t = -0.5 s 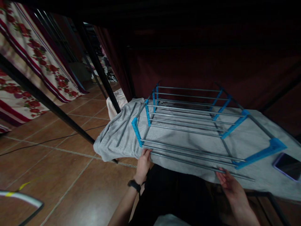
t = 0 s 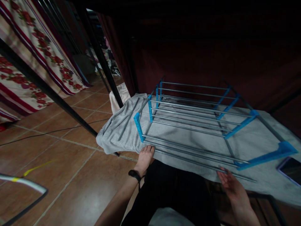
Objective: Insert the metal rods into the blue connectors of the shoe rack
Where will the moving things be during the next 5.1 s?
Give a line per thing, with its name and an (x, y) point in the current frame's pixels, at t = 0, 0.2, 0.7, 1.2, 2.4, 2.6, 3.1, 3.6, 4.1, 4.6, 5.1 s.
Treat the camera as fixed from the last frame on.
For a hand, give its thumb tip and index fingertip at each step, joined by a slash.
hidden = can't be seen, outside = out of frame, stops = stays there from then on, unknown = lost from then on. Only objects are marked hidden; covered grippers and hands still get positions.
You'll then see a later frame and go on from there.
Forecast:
long silver metal rod: (195, 163) (196, 163) (193, 162) (190, 158) (188, 155) (186, 155) (186, 157) stops
left hand: (150, 153)/(155, 150) (151, 153)/(155, 150) (149, 151)/(153, 148) (146, 147)/(146, 144) (150, 146)/(149, 145) (151, 145)/(150, 146) (152, 143)/(151, 147) (157, 147)/(156, 150) (156, 156)/(159, 154) (157, 156)/(160, 153) (157, 158)/(160, 152)
right hand: (226, 173)/(227, 172) (225, 173)/(227, 173) (225, 173)/(227, 172) (223, 167)/(225, 168) (229, 165)/(231, 171) (229, 167)/(231, 171) (229, 171)/(231, 174) (230, 173)/(232, 173) stops

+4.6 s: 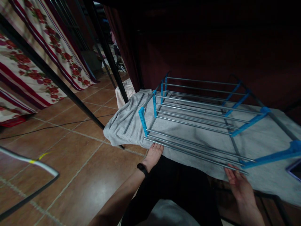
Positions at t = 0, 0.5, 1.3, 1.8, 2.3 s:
left hand: (160, 150)/(163, 147) (160, 151)/(163, 146) (158, 157)/(164, 147) (159, 153)/(164, 147) (158, 144)/(158, 143)
right hand: (234, 170)/(236, 171) (234, 170)/(237, 171) (240, 177)/(243, 177) (241, 178)/(242, 178) (242, 175)/(242, 176)

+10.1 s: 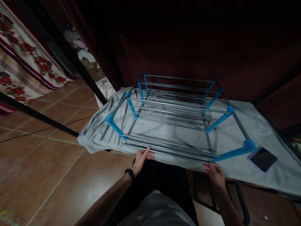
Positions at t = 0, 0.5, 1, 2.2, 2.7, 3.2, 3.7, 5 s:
left hand: (151, 148)/(149, 153) (152, 155)/(150, 157) (146, 154)/(153, 151) (147, 153)/(153, 151) (148, 154)/(152, 153) (147, 154)/(152, 151) (144, 155)/(150, 149) (130, 144)/(127, 142)

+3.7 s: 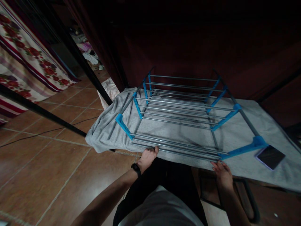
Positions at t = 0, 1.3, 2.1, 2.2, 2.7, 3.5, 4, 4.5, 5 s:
left hand: (151, 153)/(157, 148) (137, 142)/(134, 141) (136, 142)/(136, 142) (137, 142)/(137, 143) (139, 140)/(136, 142) (136, 143)/(136, 143) (138, 143)/(134, 143) (136, 148)/(139, 141) (137, 151)/(139, 145)

